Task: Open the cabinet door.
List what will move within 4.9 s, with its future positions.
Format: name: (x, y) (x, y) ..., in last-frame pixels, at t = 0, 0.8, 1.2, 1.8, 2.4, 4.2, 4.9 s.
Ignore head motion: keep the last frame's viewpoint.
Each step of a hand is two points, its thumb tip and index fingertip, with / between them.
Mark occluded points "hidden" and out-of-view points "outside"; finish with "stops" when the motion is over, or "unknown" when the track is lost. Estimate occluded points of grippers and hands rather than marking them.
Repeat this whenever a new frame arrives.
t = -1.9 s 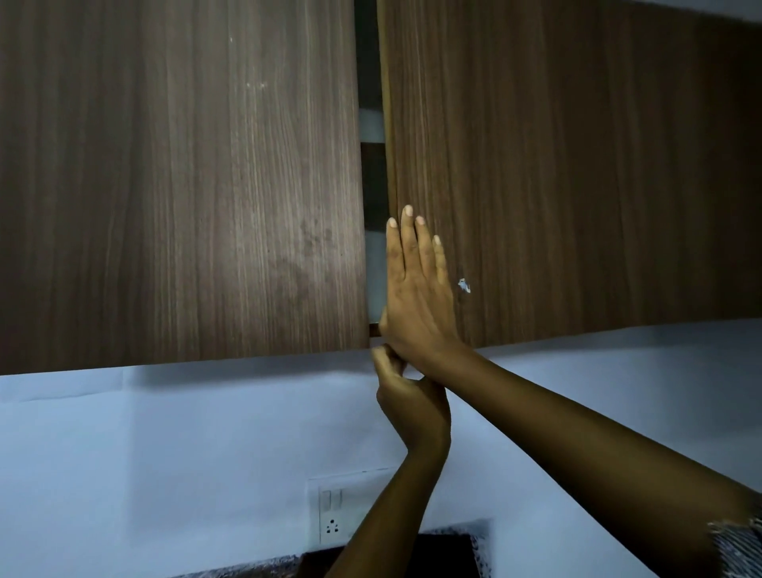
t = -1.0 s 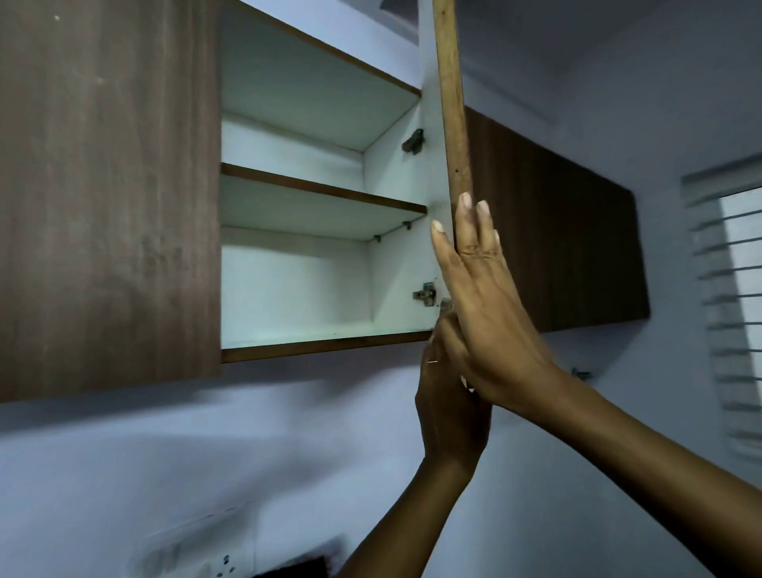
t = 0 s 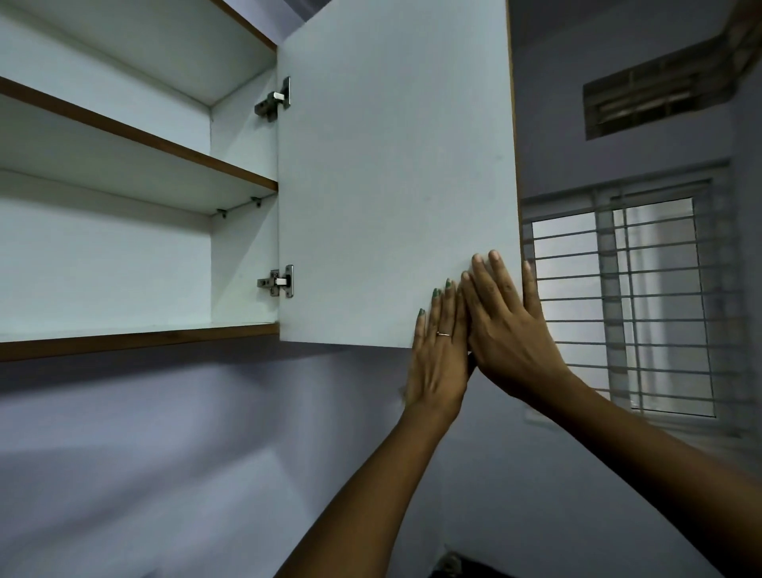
wood-grain cabinet door with white inside: (399, 167) (407, 187) (267, 212) stops
left hand: (476, 340)/(455, 286) (464, 343)/(456, 298) (333, 359)/(328, 320) outside outside unknown
right hand: (470, 315)/(470, 272) (458, 328)/(459, 293) (338, 323)/(329, 302) outside outside unknown

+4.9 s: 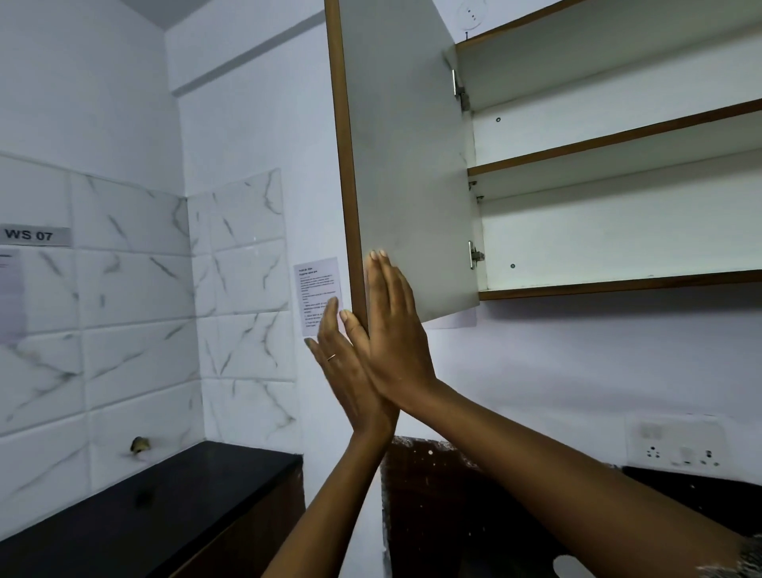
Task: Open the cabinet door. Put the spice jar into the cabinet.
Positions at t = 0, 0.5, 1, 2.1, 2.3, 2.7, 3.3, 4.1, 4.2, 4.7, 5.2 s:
wood-grain cabinet door with white inside: (423, 163) (407, 178) (455, 229) stops

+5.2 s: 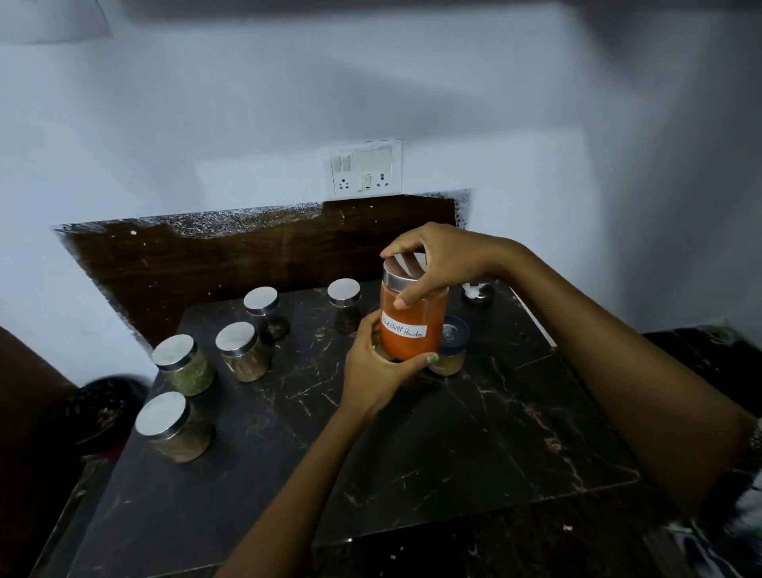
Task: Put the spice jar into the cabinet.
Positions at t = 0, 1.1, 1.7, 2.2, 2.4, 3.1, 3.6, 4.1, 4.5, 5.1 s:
red chilli powder jar with silver lid: (412, 310) (395, 279) (370, 202) outside outside outside outside outside outside outside
left hand: (433, 357)/(388, 305) (414, 322)/(371, 278) (394, 250)/(342, 207) (316, 4)/outside outside outside outside outside outside outside
right hand: (392, 294)/(377, 250) (386, 258)/(382, 215) (378, 172)/(385, 132) outside outside outside outside outside outside outside

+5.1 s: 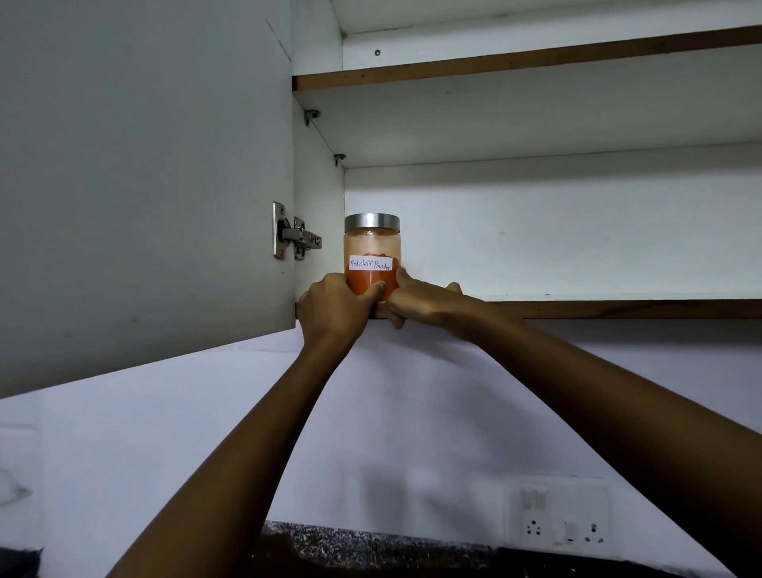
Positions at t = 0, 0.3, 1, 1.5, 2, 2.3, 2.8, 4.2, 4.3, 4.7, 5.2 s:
left hand: (380, 280)/(352, 284) (364, 293)/(337, 276) outside outside outside outside outside outside outside outside outside
right hand: (390, 321)/(390, 269) (392, 319)/(401, 266) outside outside outside outside outside outside outside outside outside

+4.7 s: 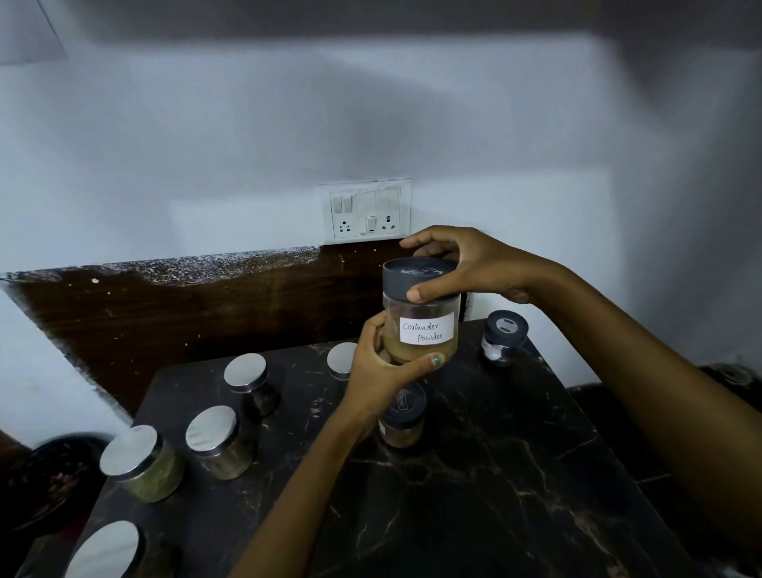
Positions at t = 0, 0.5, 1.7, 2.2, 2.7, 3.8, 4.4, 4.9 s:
coriander powder jar with dark lid: (420, 312) (416, 307) outside outside outside outside outside outside
left hand: (438, 363)/(403, 313) (430, 360)/(395, 310) outside outside outside outside outside (295, 313)/(283, 281)
right hand: (410, 291)/(399, 246) (406, 290)/(392, 240) outside outside outside outside outside (341, 299)/(333, 268)

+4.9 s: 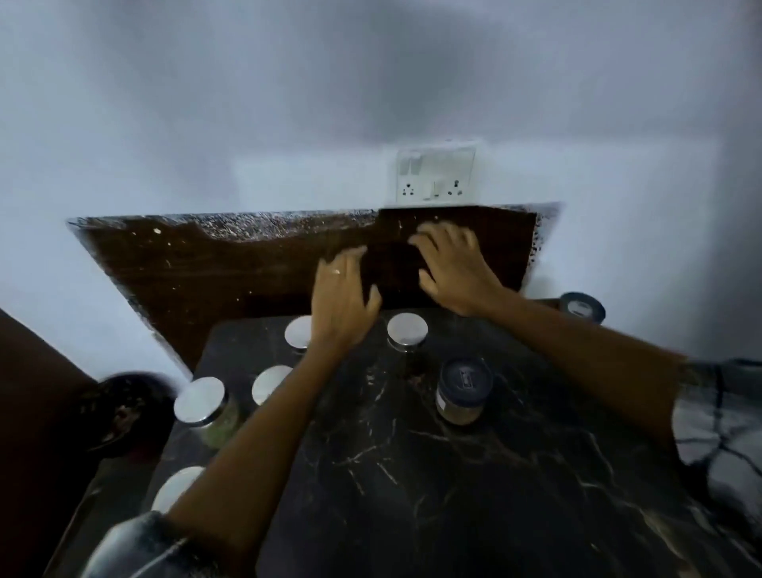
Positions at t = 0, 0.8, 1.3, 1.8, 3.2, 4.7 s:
garam masala jar with dark lid: (463, 392) (462, 392) (472, 357) (495, 348) (547, 173) outside
left hand: (373, 284)/(362, 249) (469, 435)/(445, 386) (482, 394)/(439, 346) (497, 385)/(452, 350) (504, 254)/(450, 201) outside
right hand: (422, 273)/(415, 239) (451, 406)/(456, 355) (438, 347)/(449, 316) (462, 339)/(459, 308) (539, 122)/(503, 111) outside

